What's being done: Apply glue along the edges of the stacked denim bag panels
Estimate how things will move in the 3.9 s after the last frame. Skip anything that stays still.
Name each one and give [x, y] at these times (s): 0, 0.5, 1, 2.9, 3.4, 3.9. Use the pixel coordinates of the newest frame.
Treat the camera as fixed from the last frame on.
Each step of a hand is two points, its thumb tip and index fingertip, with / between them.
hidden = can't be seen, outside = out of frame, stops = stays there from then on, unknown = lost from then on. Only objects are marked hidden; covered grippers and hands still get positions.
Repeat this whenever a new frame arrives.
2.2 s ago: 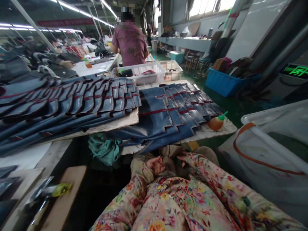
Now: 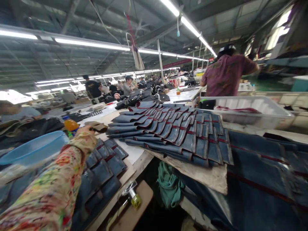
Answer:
denim panel with red stripe: [255, 180] [255, 180] [257, 196] hidden [200, 118] [205, 141]

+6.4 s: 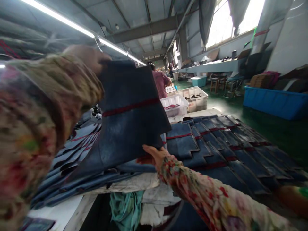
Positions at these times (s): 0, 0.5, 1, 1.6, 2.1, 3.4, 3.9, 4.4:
denim panel with red stripe: [130, 116] [139, 125] [148, 129] [155, 130] stops
denim panel with red stripe: [200, 170] [200, 170] [200, 170] [200, 170] [201, 196] [155, 146] [137, 138] [135, 137]
left hand: [106, 69]/[110, 64] [133, 101]/[135, 101] [142, 131]/[143, 127] [155, 144]/[156, 138] [190, 185]/[191, 166] unknown
right hand: [145, 148]/[147, 149] [140, 138]/[140, 139] unknown

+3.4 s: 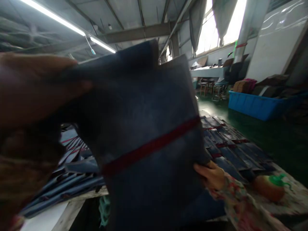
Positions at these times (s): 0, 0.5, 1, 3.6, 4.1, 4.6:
glue bottle with green nozzle: [270, 187] [270, 187] [270, 187] [204, 164] [187, 167] [191, 147]
denim panel with red stripe: [147, 144] [130, 139] [127, 138] [129, 142] stops

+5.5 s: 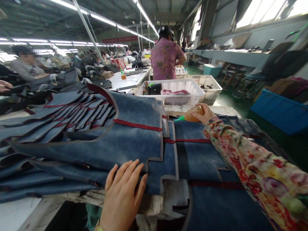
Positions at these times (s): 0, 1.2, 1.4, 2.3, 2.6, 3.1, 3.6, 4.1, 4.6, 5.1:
glue bottle with green nozzle: [193, 114] [188, 114] [189, 117] [191, 125] [191, 124] [194, 132] [195, 134] [199, 155] [203, 167] [202, 165]
right hand: [190, 112]/[195, 107] [185, 112]/[189, 107] [185, 113]/[189, 110] [189, 119]/[191, 119] [189, 120]/[192, 117] [192, 128]/[193, 124] [194, 131]/[194, 125] [200, 151]/[196, 142] [205, 167]/[201, 151] [203, 169]/[202, 151]

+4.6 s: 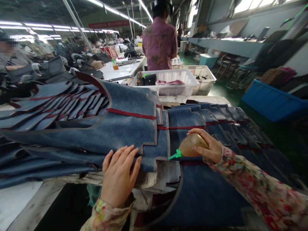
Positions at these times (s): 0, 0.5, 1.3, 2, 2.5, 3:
glue bottle with green nozzle: [192, 146] [191, 144] [187, 130] [183, 120] [179, 109] [182, 112]
right hand: [193, 145]/[190, 133] [191, 147]/[191, 132] [186, 132]/[188, 120] [182, 121]/[186, 111] [177, 107]/[182, 101] [181, 106]/[183, 106]

